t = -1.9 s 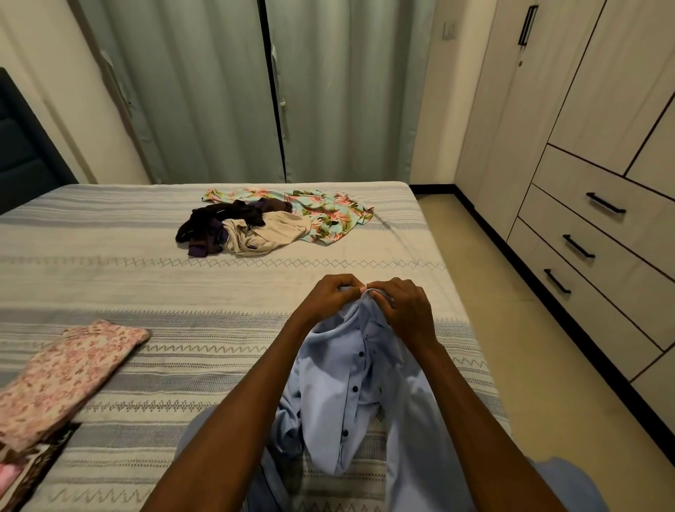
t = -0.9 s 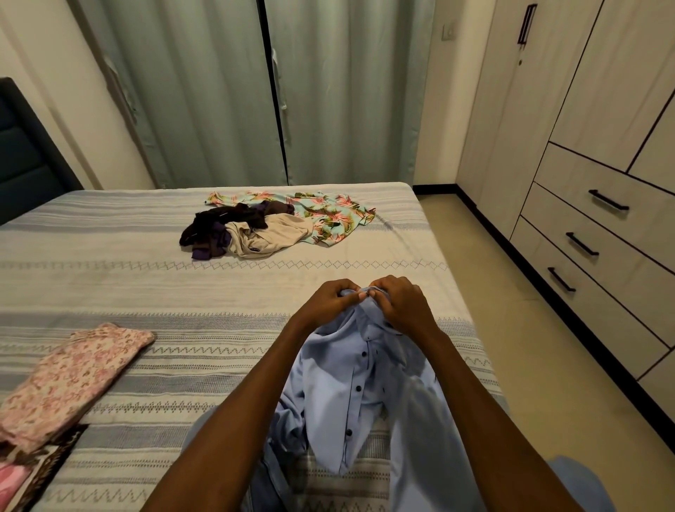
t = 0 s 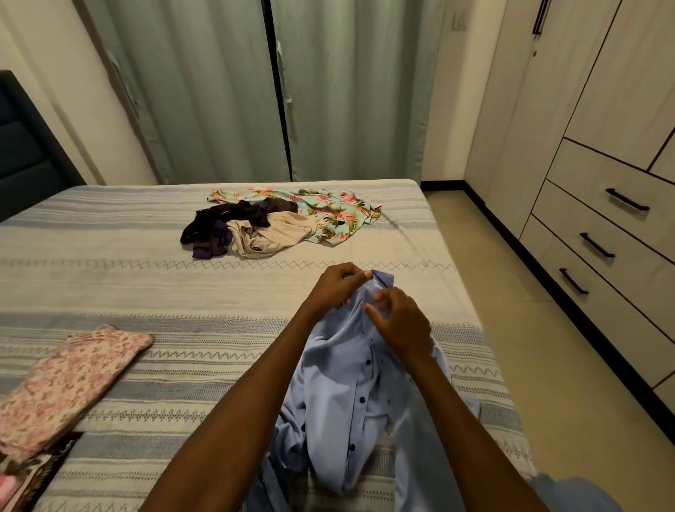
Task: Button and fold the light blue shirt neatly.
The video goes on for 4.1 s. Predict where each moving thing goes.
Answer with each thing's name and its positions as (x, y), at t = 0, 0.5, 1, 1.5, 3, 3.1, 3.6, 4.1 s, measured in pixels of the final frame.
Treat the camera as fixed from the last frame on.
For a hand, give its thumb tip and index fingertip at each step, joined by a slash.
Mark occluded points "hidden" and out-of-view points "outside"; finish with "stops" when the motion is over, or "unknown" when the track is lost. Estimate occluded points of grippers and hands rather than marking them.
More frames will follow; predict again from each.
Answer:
light blue button-up shirt: (365, 389) (362, 366) (367, 373) (367, 377) stops
left hand: (369, 271)/(361, 284) (355, 264)/(354, 264) (367, 301)/(362, 301) (341, 310)/(349, 311) (368, 312)/(368, 311) (369, 312)/(369, 311) (368, 306)/(366, 303) (369, 304)/(364, 299)
right hand: (366, 306)/(380, 300) (378, 293)/(374, 292) (378, 292)/(379, 295) (384, 305)/(382, 311) (378, 310)/(378, 307) stops

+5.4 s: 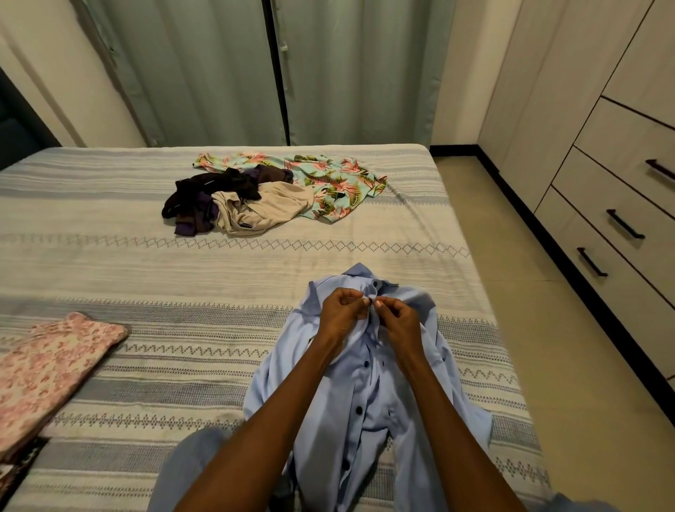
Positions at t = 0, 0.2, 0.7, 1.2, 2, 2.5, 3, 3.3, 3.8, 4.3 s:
left hand: (367, 302)/(361, 300) (369, 303)/(369, 300) (365, 303)/(370, 300) (365, 298)/(366, 301) (362, 299)/(364, 301) (362, 300)/(360, 301) (359, 304)/(356, 301) (354, 303)/(348, 302) (353, 301)/(348, 299) (368, 280)/(359, 279)
right hand: (378, 305)/(374, 301) (378, 302)/(376, 299) (370, 304)/(369, 299) (368, 303)/(370, 296) (372, 304)/(370, 296) (369, 303)/(367, 297) (368, 306)/(365, 300) (367, 304)/(366, 301) (362, 305)/(360, 297) (366, 316)/(379, 312)

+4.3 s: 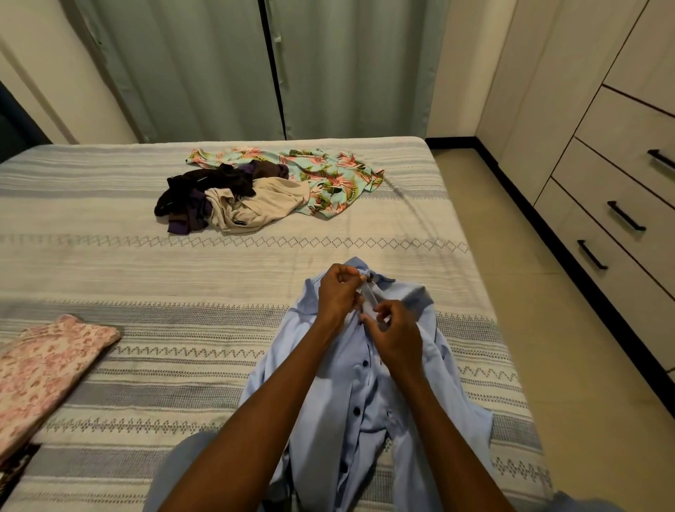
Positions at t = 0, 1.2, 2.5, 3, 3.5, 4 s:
light blue button-up shirt: (364, 385) (363, 391) (363, 393) (363, 395) (366, 401) (366, 409)
left hand: (365, 279)/(356, 278) (332, 317)/(336, 311) (335, 345)/(338, 340) (334, 354)/(330, 353) (374, 340)/(373, 347) (382, 348)/(387, 352)
right hand: (363, 315)/(377, 311) (386, 329)/(387, 329) (389, 340)/(392, 350) (386, 341)/(389, 352) (396, 332)/(395, 335) (396, 340)/(396, 335)

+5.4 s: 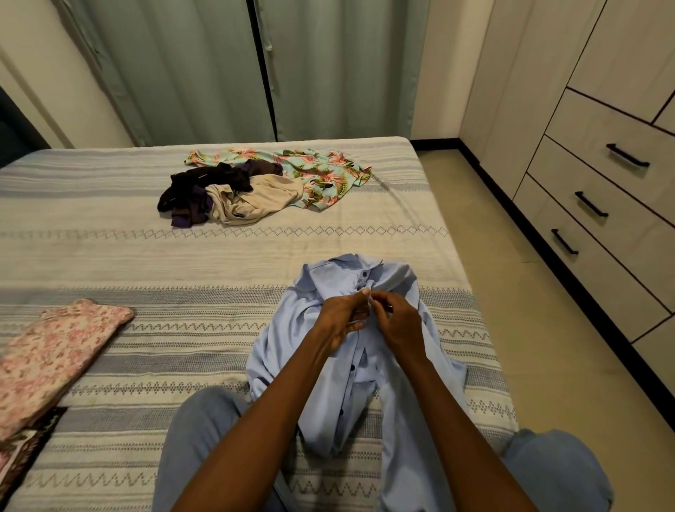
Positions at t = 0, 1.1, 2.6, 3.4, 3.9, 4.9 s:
left hand: (368, 290)/(372, 301) (350, 274)/(356, 279) (357, 320)/(361, 320) (359, 316)/(356, 312) (359, 323)/(351, 313) (352, 318)/(343, 309)
right hand: (375, 300)/(374, 295) (365, 331)/(372, 317) (370, 316)/(371, 318) (370, 318)/(370, 320) (365, 321)/(368, 317) (362, 322)/(362, 311)

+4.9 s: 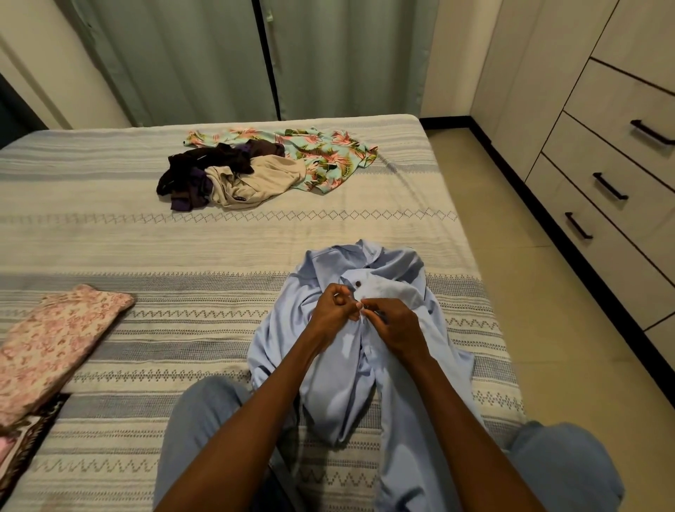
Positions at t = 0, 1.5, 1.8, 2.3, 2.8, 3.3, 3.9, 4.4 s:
light blue button-up shirt: (361, 349) (368, 356) (368, 361) (367, 370) (369, 373) (369, 371) (367, 370) (369, 360)
left hand: (356, 307)/(347, 298) (356, 353)/(351, 350) (364, 352)/(362, 354) (369, 349)/(372, 355) (372, 351)/(376, 356) (372, 347)/(376, 353) (370, 332)/(372, 342) (328, 311)/(326, 326)
right hand: (367, 311)/(367, 300) (390, 352)/(395, 356) (385, 340)/(390, 346) (383, 353)/(381, 347) (385, 356)/(381, 349) (381, 350)/(383, 342) (386, 337)/(382, 328) (411, 311)/(408, 311)

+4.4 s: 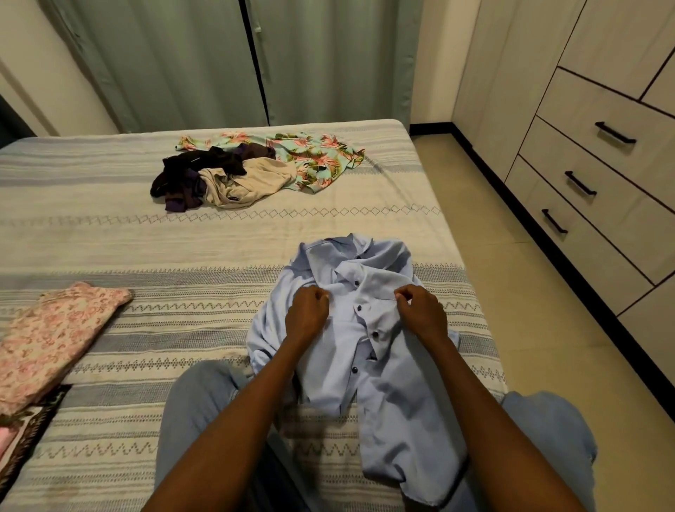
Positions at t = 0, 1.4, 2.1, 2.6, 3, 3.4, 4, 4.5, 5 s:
light blue button-up shirt: (362, 340) (356, 280) (339, 23) outside (350, 238) (355, 271) (348, 266) (350, 274) (352, 300)
left hand: (322, 296)/(320, 309) (292, 172)/(297, 181) outside unknown
right hand: (399, 293)/(397, 294) (402, 163)/(396, 165) outside unknown

